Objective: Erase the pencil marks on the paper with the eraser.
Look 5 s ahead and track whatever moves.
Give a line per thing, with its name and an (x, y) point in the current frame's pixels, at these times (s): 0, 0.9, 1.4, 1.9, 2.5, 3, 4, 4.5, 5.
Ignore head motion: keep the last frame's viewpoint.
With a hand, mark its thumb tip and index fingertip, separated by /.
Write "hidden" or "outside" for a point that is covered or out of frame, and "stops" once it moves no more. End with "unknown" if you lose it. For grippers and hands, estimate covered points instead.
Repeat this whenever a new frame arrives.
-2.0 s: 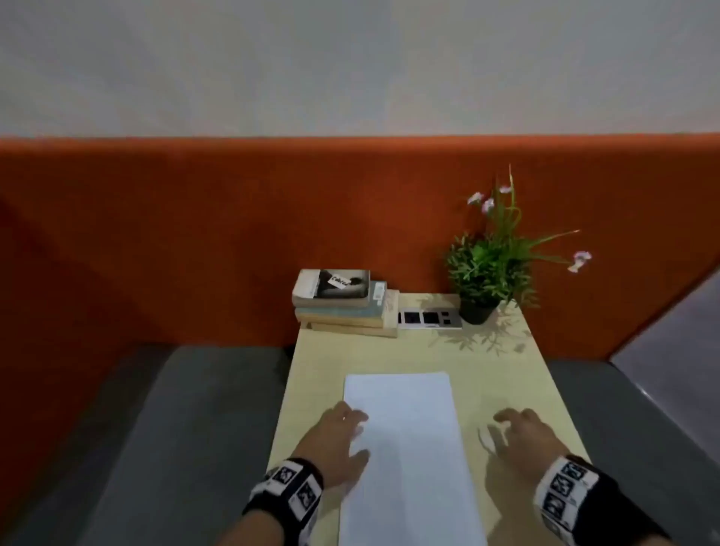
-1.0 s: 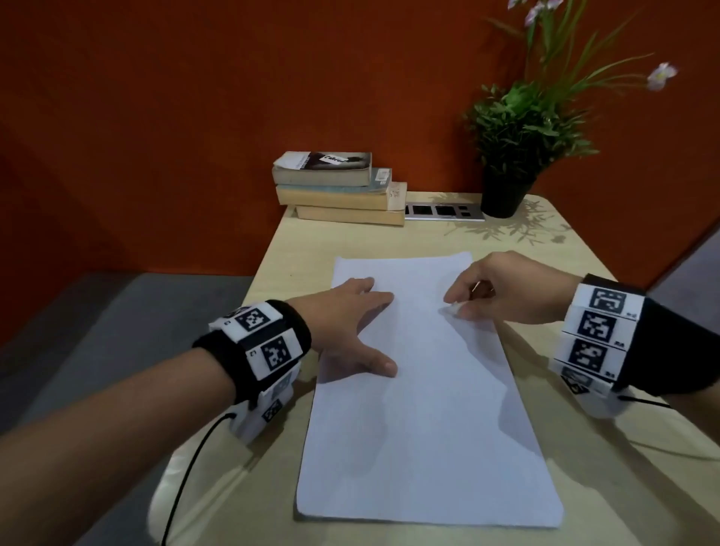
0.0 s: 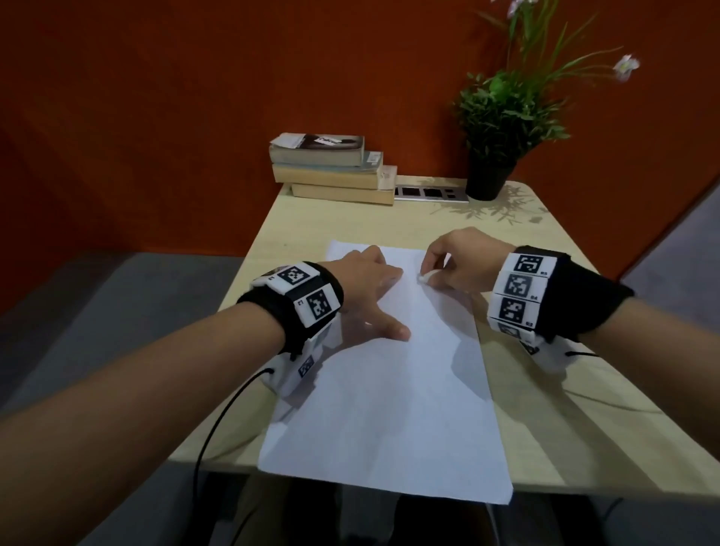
small white eraser: (425, 278) (423, 293) (433, 307) (419, 288) (421, 300) (422, 296) (434, 304) (447, 330) (446, 323)
left hand: (406, 337)/(387, 282) (407, 338)/(387, 281) (403, 341)/(404, 276) (413, 335)/(384, 282) (413, 338)/(387, 274) (416, 351)/(416, 277) (418, 353)/(402, 269) stops
right hand: (428, 278)/(426, 276) (432, 291)/(424, 291) (440, 307)/(431, 304) (426, 289)/(420, 283) (433, 296)/(420, 296) (434, 296)/(423, 297) (445, 305)/(431, 302) (459, 331)/(443, 331) (456, 323)/(444, 322)

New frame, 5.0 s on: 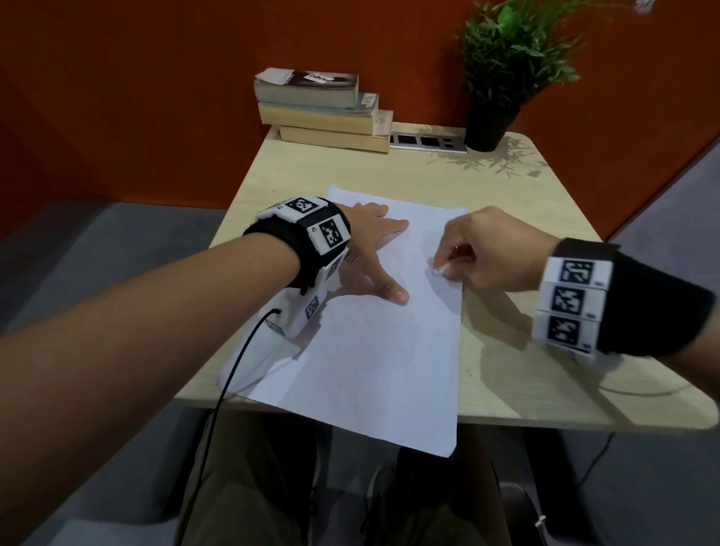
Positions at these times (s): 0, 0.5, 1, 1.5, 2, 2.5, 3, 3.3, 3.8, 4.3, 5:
white sheet of paper: (370, 295) (370, 295) (370, 295) (370, 295) (370, 295) (377, 307) (360, 296) (361, 295) (361, 295) (392, 323) (399, 327)
small white eraser: (439, 269) (436, 257) (432, 252) (439, 274) (441, 302) (414, 263) (409, 254) (405, 263) (404, 266) (441, 287) (412, 252)
left hand: (405, 297)/(402, 216) (405, 297)/(403, 217) (405, 296)/(403, 216) (406, 298)/(402, 217) (405, 299)/(401, 219) (369, 283)/(360, 231) (404, 291)/(366, 259) (407, 313)/(374, 247) (409, 315)/(395, 248) (411, 289)/(354, 275) (407, 305)/(396, 236)
right hand: (449, 270)/(437, 269) (444, 256)/(435, 253) (442, 249)/(432, 248) (450, 273)/(438, 271) (455, 302)/(437, 302) (420, 261)/(412, 261) (407, 256)/(410, 254) (413, 265)/(405, 262) (411, 268)/(402, 264) (446, 285)/(435, 283) (420, 249)/(413, 251)

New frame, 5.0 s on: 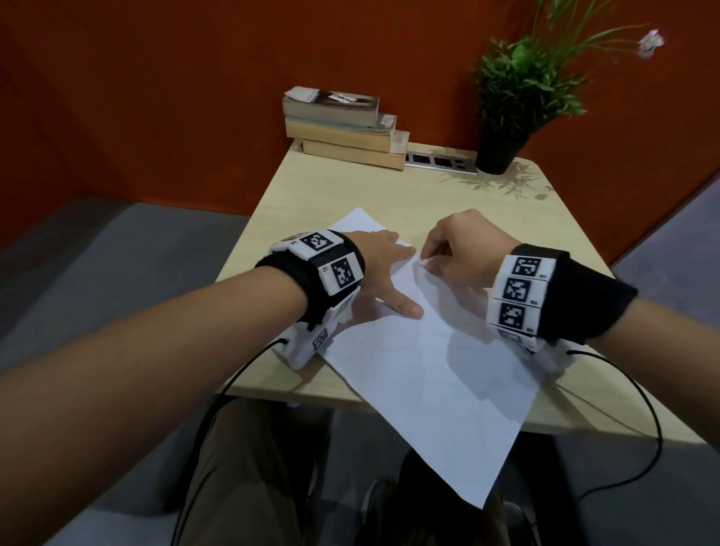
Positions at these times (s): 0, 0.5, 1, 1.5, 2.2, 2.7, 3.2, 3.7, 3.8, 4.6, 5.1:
small white eraser: (424, 262) (419, 263) (423, 265) (424, 267) (426, 285) (421, 281) (428, 278) (436, 282) (431, 264) (431, 282) (436, 289)
left hand: (419, 311)/(410, 247) (418, 310)/(411, 240) (420, 311)/(409, 241) (419, 312)/(410, 240) (420, 313)/(405, 240) (419, 311)/(408, 238) (424, 313)/(409, 240) (419, 305)/(414, 233) (417, 304)/(416, 233) (405, 299)/(415, 232) (405, 303)/(414, 236)
right hand: (433, 260)/(426, 262) (429, 261)/(420, 263) (435, 262)/(425, 265) (432, 266)/(424, 267) (434, 285)/(426, 287) (428, 279)/(421, 280) (433, 276)/(428, 280) (444, 282)/(438, 286) (440, 262)/(434, 264) (439, 280)/(434, 287) (441, 284)/(437, 289)

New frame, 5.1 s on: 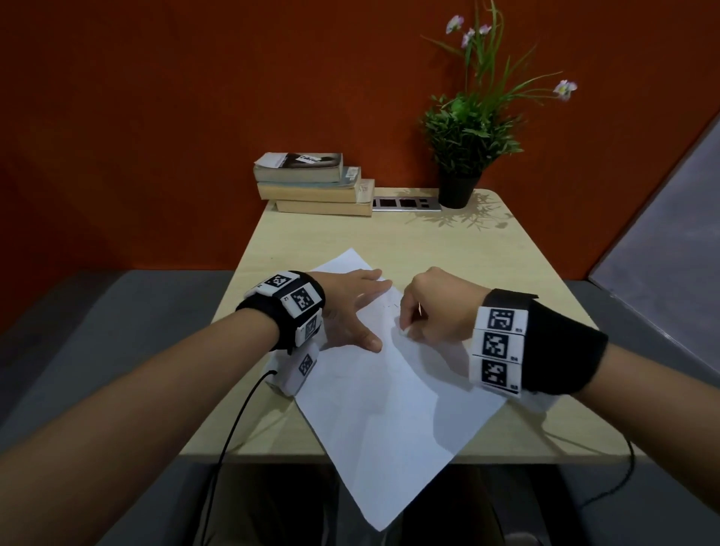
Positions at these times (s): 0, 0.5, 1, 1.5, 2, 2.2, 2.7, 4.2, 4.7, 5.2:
white sheet of paper: (374, 367) (363, 352) (350, 355) stops
small white eraser: (405, 331) (391, 343) (385, 306) (374, 294) (379, 310) (375, 295) (374, 303) (380, 318) (370, 299) (382, 323)
left hand: (379, 348)/(384, 280) (382, 347)/(353, 312) (388, 351)/(365, 285) (382, 354)/(376, 281) (383, 354)/(373, 278) (383, 353)/(373, 278) (383, 354)/(376, 280) (385, 354)/(370, 277) (386, 354)/(378, 279) (384, 352)/(370, 276)
right hand: (409, 326)/(406, 331) (393, 344)/(392, 342) (390, 306)/(387, 306) (381, 291)/(375, 294) (385, 310)/(378, 310) (382, 295)/(378, 296) (382, 303)/(375, 302) (389, 314)/(381, 318) (380, 293)/(371, 297) (393, 320)/(381, 322)

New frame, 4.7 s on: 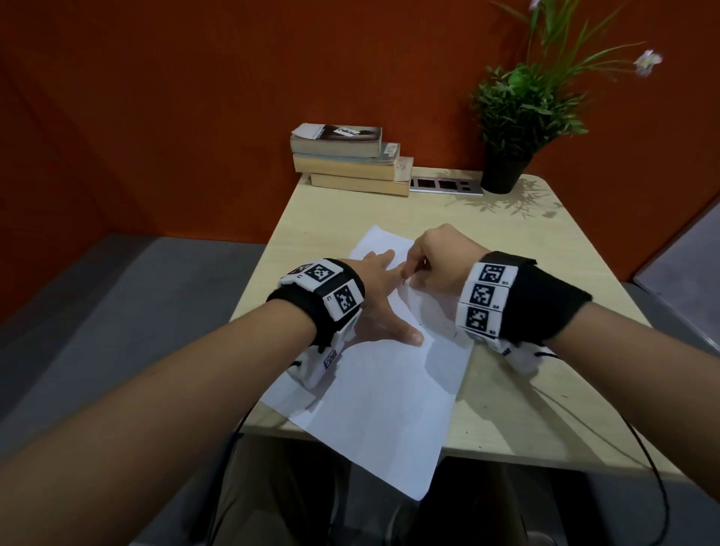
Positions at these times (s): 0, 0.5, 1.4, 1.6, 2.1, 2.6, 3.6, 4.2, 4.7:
white sheet of paper: (382, 339) (382, 339) (382, 339) (382, 339) (414, 361) (454, 362) stops
small white eraser: (406, 281) (418, 308) (412, 286) (425, 328) (425, 278) (414, 281) (401, 290) (395, 316) (397, 305)
left hand: (421, 340)/(415, 262) (419, 338)/(406, 257) (420, 339)/(396, 254) (418, 341)/(396, 256) (394, 313)/(373, 266) (407, 317)/(370, 293) (403, 344)/(404, 268) stops
right hand: (417, 277)/(407, 280) (429, 305)/(417, 307) (418, 282)/(415, 282) (437, 323)/(430, 326) (430, 273)/(426, 279) (418, 279)/(413, 275) (405, 290)/(404, 294) (403, 316)/(403, 320) (404, 303)/(404, 306)

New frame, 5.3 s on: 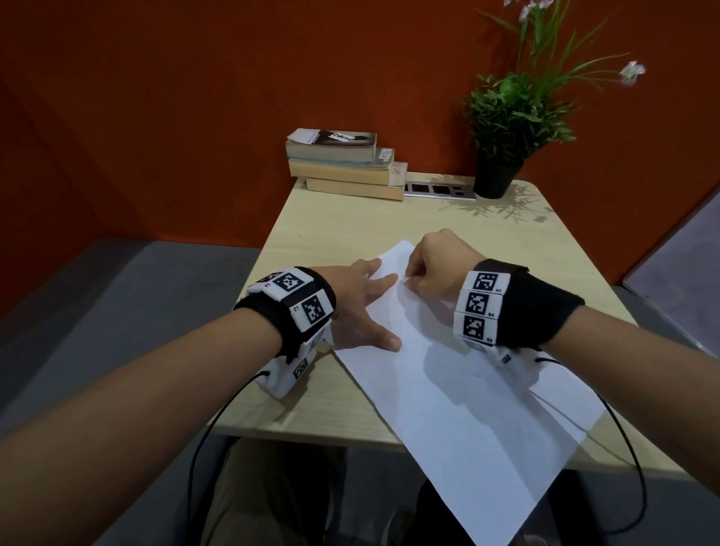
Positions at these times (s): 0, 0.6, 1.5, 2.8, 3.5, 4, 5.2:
white sheet of paper: (447, 368) (394, 352) (379, 340) stops
small white eraser: (406, 280) (426, 305) (429, 348) (433, 361) (393, 285) (400, 306) (396, 296)
left hand: (398, 345)/(392, 272) (363, 316)/(385, 276) (416, 358)/(416, 279) (414, 370)/(416, 282) (391, 340)/(374, 267) (392, 343)/(373, 270) (402, 351)/(386, 270)
right hand: (413, 280)/(408, 285) (427, 306)/(430, 306) (440, 350)/(434, 347) (443, 361)/(432, 356) (398, 283)/(397, 283) (410, 303)/(401, 302) (403, 292)/(397, 294)

